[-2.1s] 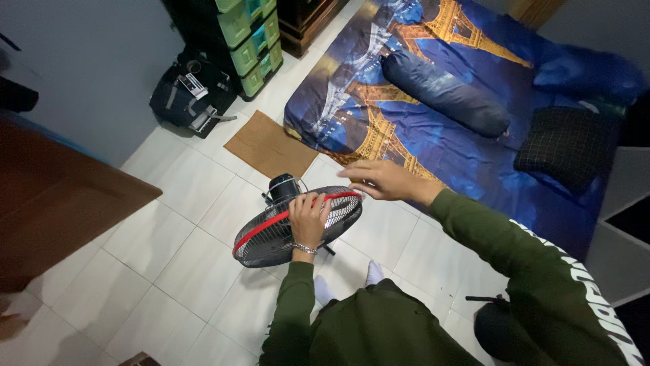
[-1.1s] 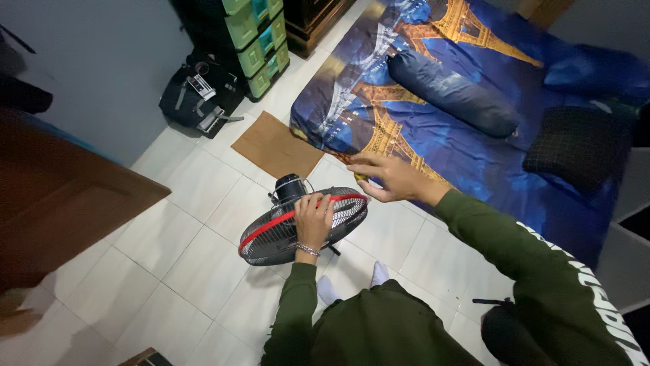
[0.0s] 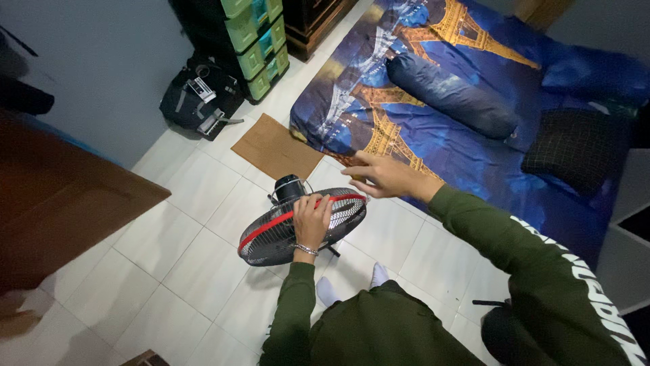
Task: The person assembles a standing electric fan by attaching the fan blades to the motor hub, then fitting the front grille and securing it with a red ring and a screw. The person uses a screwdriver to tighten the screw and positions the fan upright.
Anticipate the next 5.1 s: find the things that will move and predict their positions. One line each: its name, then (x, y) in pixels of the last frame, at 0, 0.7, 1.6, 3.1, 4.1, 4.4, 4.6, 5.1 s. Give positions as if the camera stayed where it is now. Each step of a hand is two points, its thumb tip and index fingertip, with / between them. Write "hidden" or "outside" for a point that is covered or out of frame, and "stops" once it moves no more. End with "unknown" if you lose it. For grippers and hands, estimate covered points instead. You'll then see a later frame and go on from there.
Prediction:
black and yellow screwdriver: (361, 180) (364, 185) (367, 194) (362, 190) (424, 146) (413, 195) (405, 225) (416, 281)
left hand: (331, 203)/(328, 196) (332, 203)/(328, 195) (337, 205)/(333, 198) (333, 201)/(328, 196) (334, 201)/(330, 195) (348, 209)/(337, 187) (352, 206)/(356, 201) (373, 251)/(378, 259)
right hand: (358, 184)/(345, 172) (357, 183)/(348, 171) (361, 187)/(359, 180) (360, 187)/(354, 176) (452, 139)/(453, 134) (445, 193)/(437, 192) (432, 227)/(426, 224) (421, 307)/(419, 295)

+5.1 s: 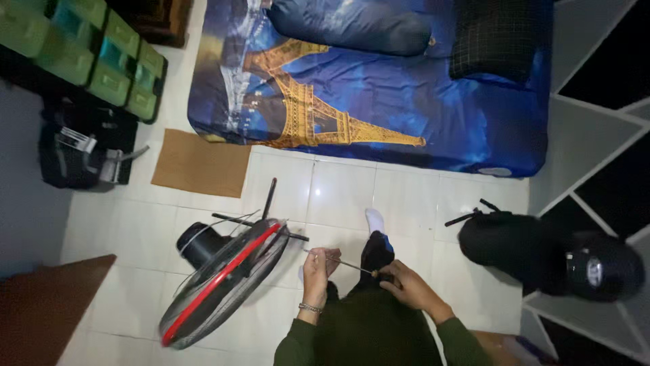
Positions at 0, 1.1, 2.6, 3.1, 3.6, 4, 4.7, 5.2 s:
black standing fan with red ring: (223, 280) (223, 280) (223, 280) (229, 252) (226, 243) (218, 246) (202, 294) outside
black and yellow screwdriver: (364, 270) (389, 118) (386, 137) (386, 137) hidden hidden hidden hidden
left hand: (320, 248)/(330, 250) (374, 124)/(378, 128) (201, 322)/(191, 318) (193, 305)/(200, 281) (210, 315)/(211, 299) (221, 326)/(219, 309) outside/(238, 355) outside
right hand: (382, 283)/(379, 271) (389, 120)/(387, 111) (297, 198)/(296, 175) (281, 165)/(267, 169) (252, 155)/(243, 168) (222, 159)/(220, 176) (161, 220)/(170, 235) (120, 307)/(139, 317)

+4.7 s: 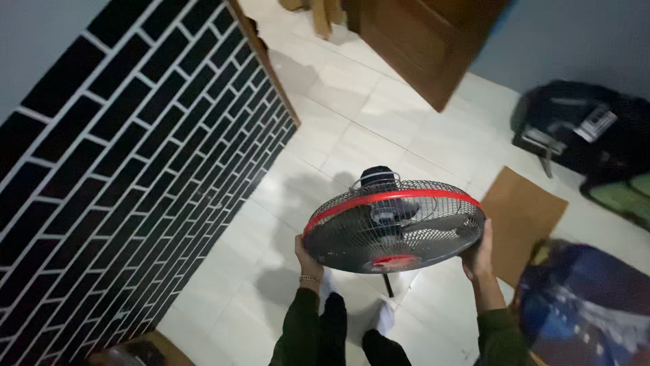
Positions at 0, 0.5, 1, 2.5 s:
black standing fan with red ring: (392, 226) (339, 182) (306, 155) (285, 156)
left hand: (298, 227)/(313, 221) (248, 202)/(264, 193) (224, 184)/(235, 172) (259, 218)/(277, 213)
right hand: (492, 216)/(461, 207) (412, 146)/(389, 149) (360, 102)/(344, 111) (370, 222)/(366, 211)

